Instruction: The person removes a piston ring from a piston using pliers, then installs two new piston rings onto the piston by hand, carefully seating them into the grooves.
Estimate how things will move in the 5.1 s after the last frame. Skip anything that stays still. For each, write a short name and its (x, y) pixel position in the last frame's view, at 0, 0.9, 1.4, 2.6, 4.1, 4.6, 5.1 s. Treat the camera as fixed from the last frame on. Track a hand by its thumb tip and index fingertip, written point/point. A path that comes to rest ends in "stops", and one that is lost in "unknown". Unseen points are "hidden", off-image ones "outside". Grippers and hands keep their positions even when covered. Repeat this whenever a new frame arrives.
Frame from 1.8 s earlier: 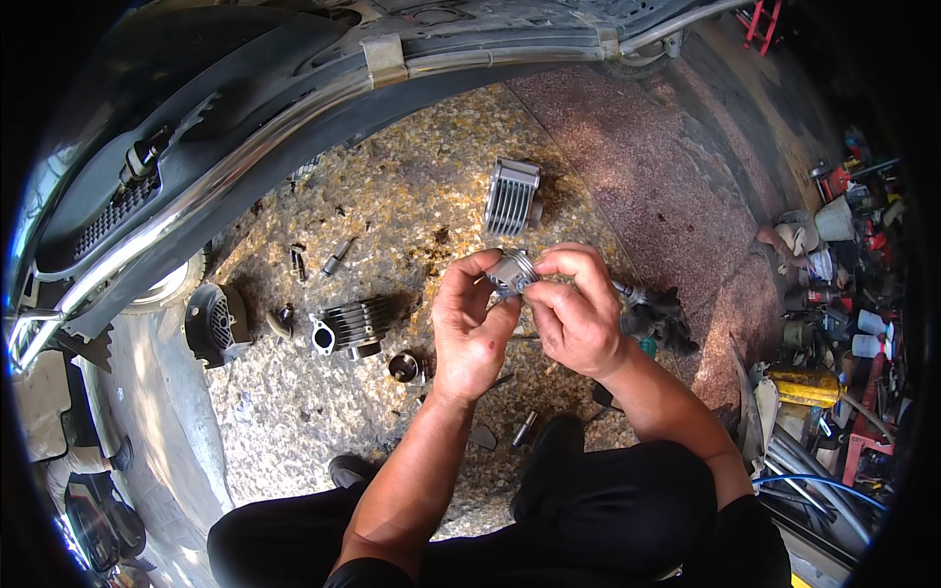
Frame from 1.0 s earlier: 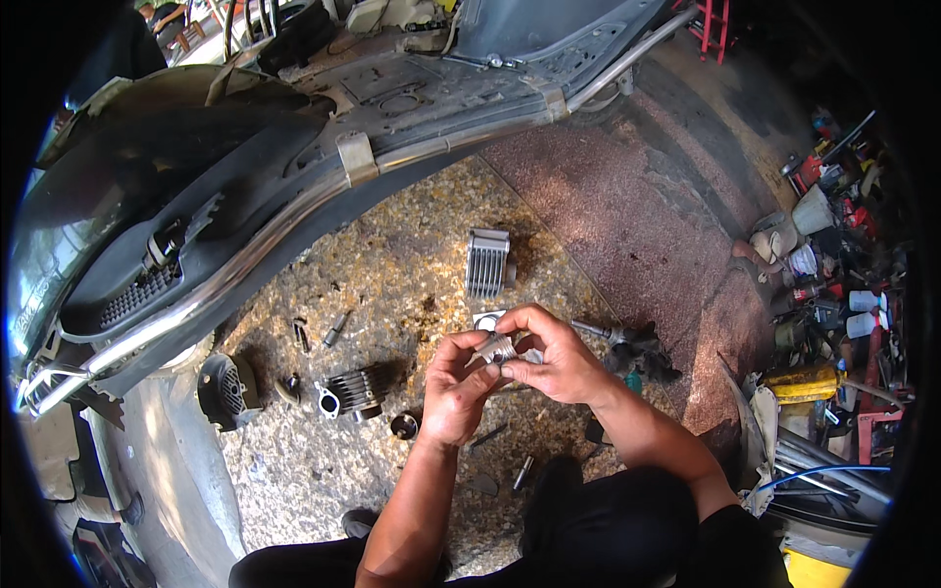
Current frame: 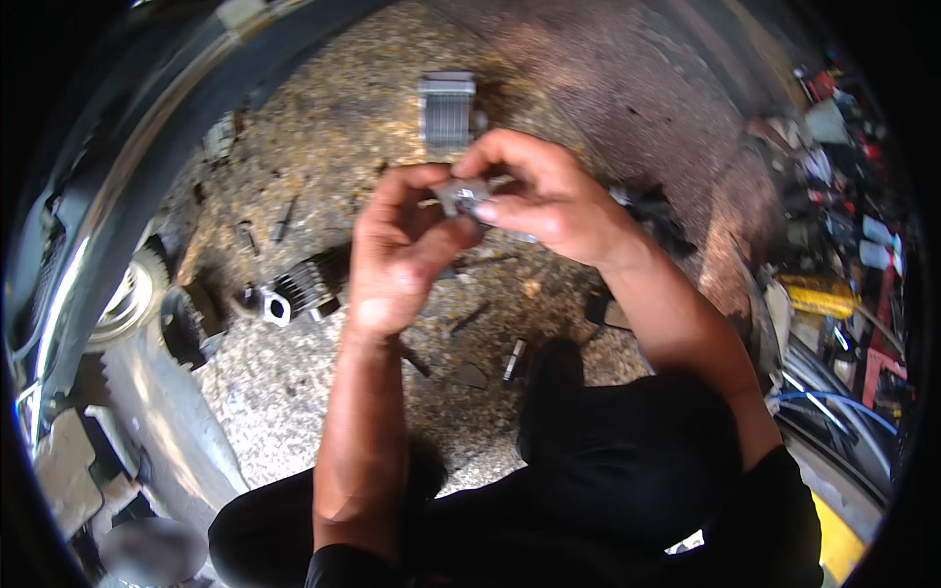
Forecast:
silver piston: (462, 197) (468, 208) (394, 183) (451, 180) (475, 173) (388, 172) (326, 171)
yellow-handled needle-nose pliers: hidden hidden hidden hidden hidden (612, 218) (545, 194)
dark greasy rag: (651, 215) (651, 215) (651, 215) (732, 243) (640, 209) stops
left hand: (464, 222)/(447, 172) (476, 231)/(458, 191) (370, 191)/(370, 141) (430, 172)/(447, 137) (475, 188)/(463, 143) (404, 197)/(361, 135) (354, 199)/(292, 142)
right hand: (487, 207)/(467, 175) (488, 221)/(472, 192) (491, 262)/(489, 251) (733, 226)/(718, 233) (664, 436)/(667, 438) (639, 265)/(634, 264) (707, 275)/(625, 269)

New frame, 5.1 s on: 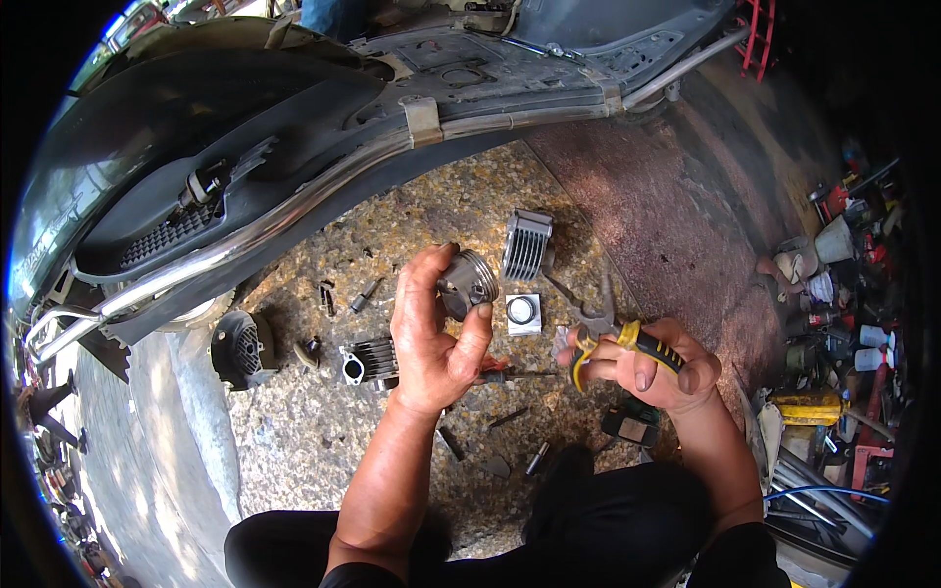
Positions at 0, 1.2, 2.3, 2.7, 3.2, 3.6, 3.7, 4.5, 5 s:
silver piston: (466, 284) (491, 299) (492, 316) (485, 307) (447, 292) (437, 319) (438, 324) (442, 354) (465, 362)
yellow-handled needle-nose pliers: (609, 335) (581, 356) (569, 375) (570, 366) (581, 367) (520, 374) (515, 375) (525, 351) (523, 362)
left hand: (481, 310)/(447, 253) (485, 323)/(487, 266) (481, 340)/(500, 290) (480, 328)/(488, 278) (453, 307)/(445, 268) (423, 297)/(431, 290) (424, 300)/(432, 297) (441, 320)/(447, 329) (461, 330)/(470, 334)
right hand: (693, 386)/(647, 382) (636, 383)/(594, 392) (597, 423)/(583, 411) (600, 415)/(577, 400) (594, 389)/(579, 390) (529, 395)/(538, 389) (526, 396)/(531, 385) (542, 384)/(540, 363) (547, 395)/(544, 373)

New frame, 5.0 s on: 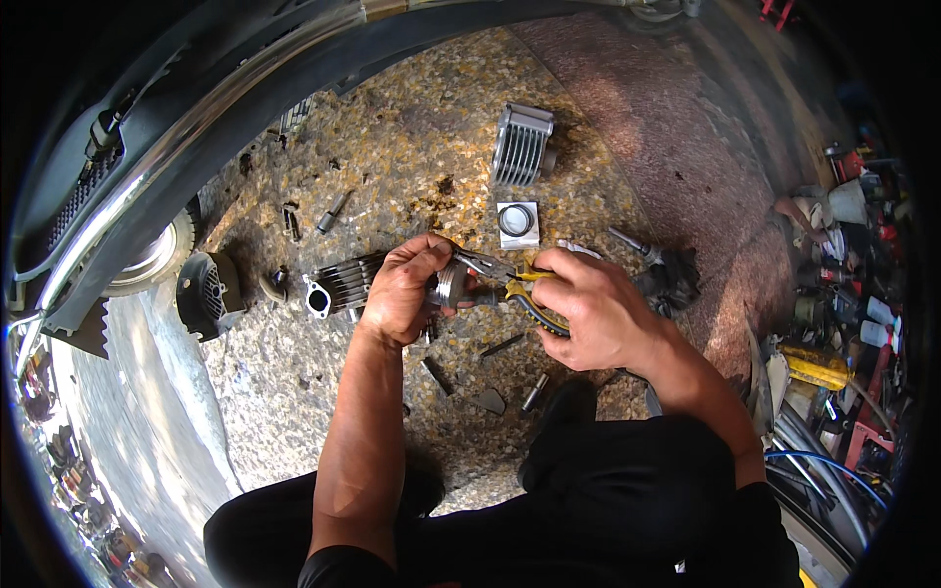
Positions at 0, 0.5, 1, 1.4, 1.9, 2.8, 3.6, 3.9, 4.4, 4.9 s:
silver piston: (448, 284) (445, 259) (454, 257) (447, 243) (430, 221) (435, 225) (439, 236) stops
yellow-handled needle-nose pliers: (520, 284) (531, 287) (536, 276) (549, 266) (544, 278) (547, 281) (546, 302) stops
left hand: (442, 245)/(453, 250) (442, 227)/(453, 238) (451, 223)/(460, 233) (439, 236)/(446, 213) (454, 246)/(423, 190) (448, 252)/(436, 193) (451, 258)/(439, 205) (455, 262)/(450, 204) (452, 262)/(449, 203) (447, 267)/(451, 209)
right hand: (549, 326)/(546, 299) (546, 331)/(549, 320) (552, 316)/(534, 302) (573, 299)/(543, 286) (593, 273)/(539, 282) (602, 264)/(576, 298) (571, 343)/(543, 334) (568, 356)/(547, 341) (573, 341)/(556, 330) (562, 347)/(562, 336)

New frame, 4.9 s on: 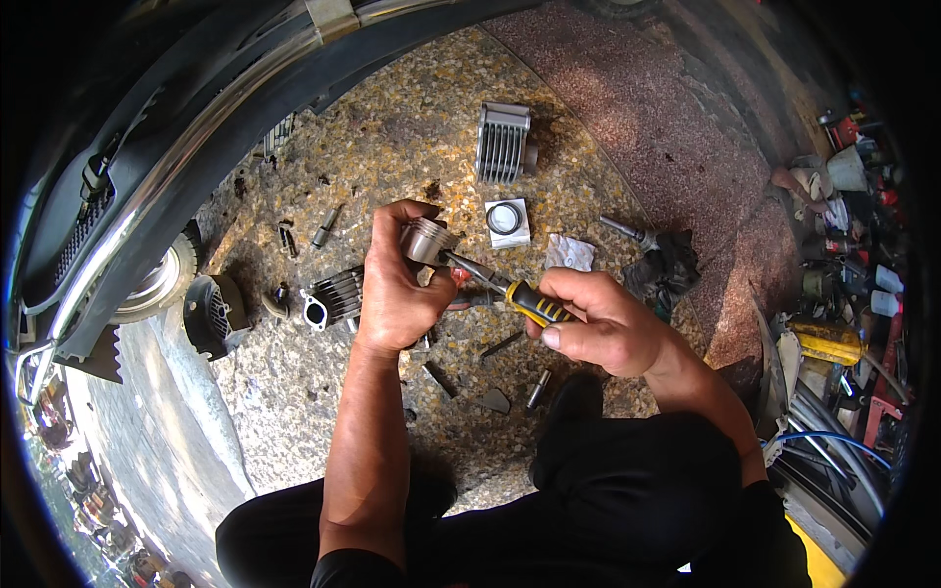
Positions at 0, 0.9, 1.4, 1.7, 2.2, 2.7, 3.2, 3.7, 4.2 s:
silver piston: (428, 243) (454, 301) (434, 272) (431, 262) (438, 270) (450, 266) (496, 270) stops
yellow-handled needle-nose pliers: (519, 295) (519, 342) (544, 342) (554, 331) stops
corrugated oil expander ring: (503, 219) (503, 219) (503, 219) (503, 219) (503, 219) (509, 220) (525, 239) (524, 248) (529, 248)
left hand: (432, 272)/(430, 214) (456, 325)/(454, 284) (433, 286)/(437, 246) (416, 265)/(429, 234) (413, 273)/(441, 245) (427, 268)/(454, 241) (473, 276)/(513, 238) stops
right hand: (546, 342)/(548, 331) (542, 375)/(546, 351) (558, 381)/(557, 357) (557, 341)/(556, 326) (526, 244)/(516, 234) (522, 233)/(529, 227) (543, 231)/(545, 235) (538, 240)/(538, 244) (549, 242)/(547, 247)

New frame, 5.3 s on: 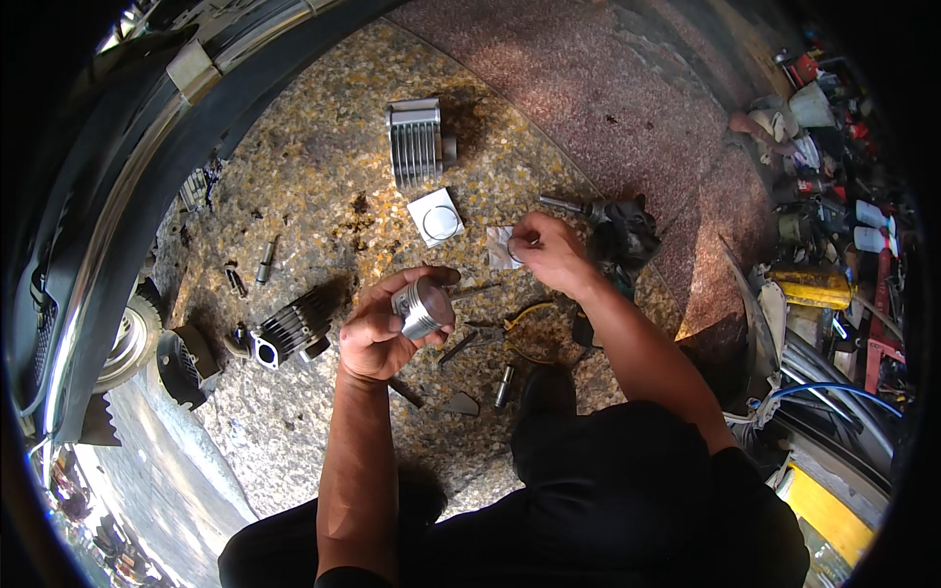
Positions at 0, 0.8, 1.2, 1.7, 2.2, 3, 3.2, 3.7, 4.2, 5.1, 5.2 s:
silver piston: (422, 307) (420, 311) (419, 309) (390, 331) (399, 309) (408, 287) (407, 282) (404, 274) (410, 287) (69, 331) (64, 388)
corrugated oil expander ring: hidden (465, 274) (454, 280) (419, 299) (428, 280) (428, 255) (424, 250) (415, 246) (432, 256) (68, 204) (83, 241)
thin dark piston ring: (440, 222) (440, 222) (440, 222) (443, 223) (471, 229) (446, 272) (447, 267) (446, 290) (523, 245) (281, 98) (243, 165)
left hand: (391, 323)/(440, 269) (394, 330)/(437, 272) (400, 326)/(433, 274) (368, 347)/(402, 295) (374, 327)/(409, 275) (397, 308)/(407, 250) (399, 299)/(402, 245) (401, 289)/(394, 245) (401, 304)/(411, 250) (55, 410)/(92, 203) (60, 448)/(57, 261)
right hand: (511, 243)/(511, 236) (482, 263)/(486, 265) (482, 253)/(483, 256) (461, 243)/(456, 238) (497, 245)/(494, 241) (467, 264)/(484, 266) (476, 264)/(492, 270) (467, 276)/(475, 277) (524, 237)/(530, 238) (172, 109)/(181, 115) (142, 184)/(153, 177)

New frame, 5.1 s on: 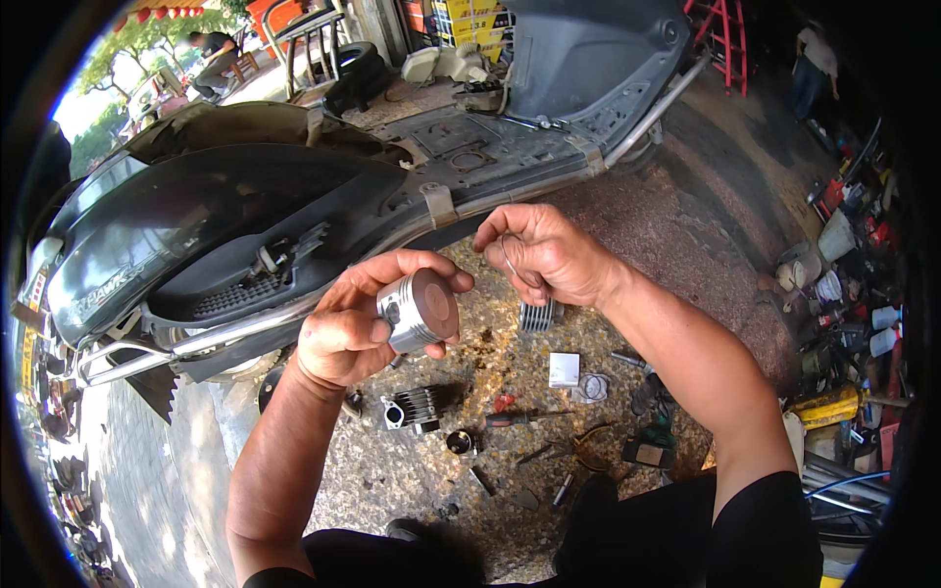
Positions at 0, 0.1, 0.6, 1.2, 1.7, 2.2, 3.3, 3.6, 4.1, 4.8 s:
silver piston: (418, 309) (392, 329) (353, 320) (399, 306) (405, 296) (416, 300) (407, 301) (408, 300) (419, 302) (425, 301)
corrugated oil expander ring: (472, 265) (442, 278) (411, 275) (411, 282) (406, 292) (420, 298) (406, 306) (408, 301) (421, 296) (426, 294)
thin dark piston ring: (522, 266) (498, 289) (472, 295) (472, 306) (454, 297) (456, 318) (460, 339) (463, 333) (470, 325) (480, 318)
left hand: (379, 333)/(449, 266) (349, 353)/(425, 275) (326, 339)/(370, 267) (375, 285)/(405, 263) (373, 277)/(402, 256) (393, 276)/(422, 259) (363, 277)/(410, 253) (365, 272)/(411, 256) (385, 271)/(423, 271) (392, 270)/(431, 281)
right hand: (487, 249)/(477, 250) (466, 273)/(448, 269) (443, 279)/(444, 283) (439, 287)/(441, 291) (448, 283)/(455, 278) (443, 319)/(449, 300) (432, 321)/(432, 278) (432, 312)/(434, 286) (436, 305)/(439, 301) (449, 297)/(445, 295)

